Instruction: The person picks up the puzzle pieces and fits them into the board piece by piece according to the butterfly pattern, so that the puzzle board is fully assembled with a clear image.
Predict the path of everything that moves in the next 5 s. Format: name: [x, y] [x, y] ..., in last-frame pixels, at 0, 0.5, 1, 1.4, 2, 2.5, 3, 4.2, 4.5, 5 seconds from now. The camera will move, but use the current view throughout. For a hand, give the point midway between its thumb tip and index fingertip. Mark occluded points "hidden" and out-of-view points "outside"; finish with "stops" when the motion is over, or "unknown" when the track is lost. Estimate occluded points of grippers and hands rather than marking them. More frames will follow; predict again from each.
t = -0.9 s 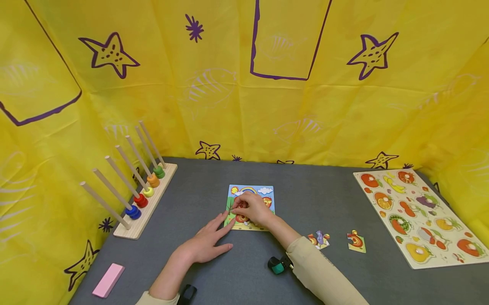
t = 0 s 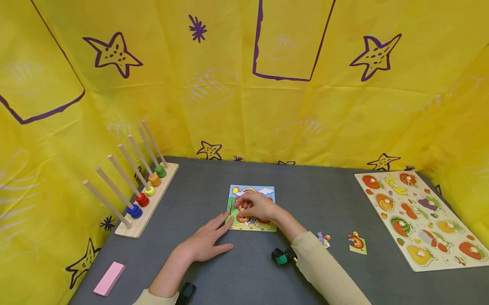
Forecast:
puzzle piece with purple butterfly body: [323, 240] [323, 240] [323, 240] [323, 240] [323, 240] [321, 241] [287, 229] [252, 218] stops
left hand: [230, 235] [229, 235] [228, 233] [234, 231] [236, 228] stops
right hand: [233, 213] [234, 214] [233, 216] [232, 215] [292, 223] [320, 242] [290, 227] [253, 216] stops

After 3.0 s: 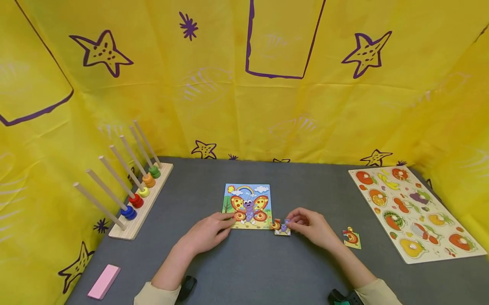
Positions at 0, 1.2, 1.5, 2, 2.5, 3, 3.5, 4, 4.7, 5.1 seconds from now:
puzzle piece with purple butterfly body: [282, 227] [247, 217] stops
corner puzzle piece with orange wing: [351, 238] [351, 238] [351, 238] [351, 238] [351, 238] [351, 238] [351, 237] [342, 237] [262, 216] [262, 219]
left hand: [230, 227] [233, 227] [232, 227] [232, 227] [238, 228] [241, 229] [242, 229] [246, 231] stops
right hand: [285, 225] [248, 215] [248, 215] [247, 216] [248, 220] [273, 219] [349, 236] [343, 238] [265, 212] [263, 215]

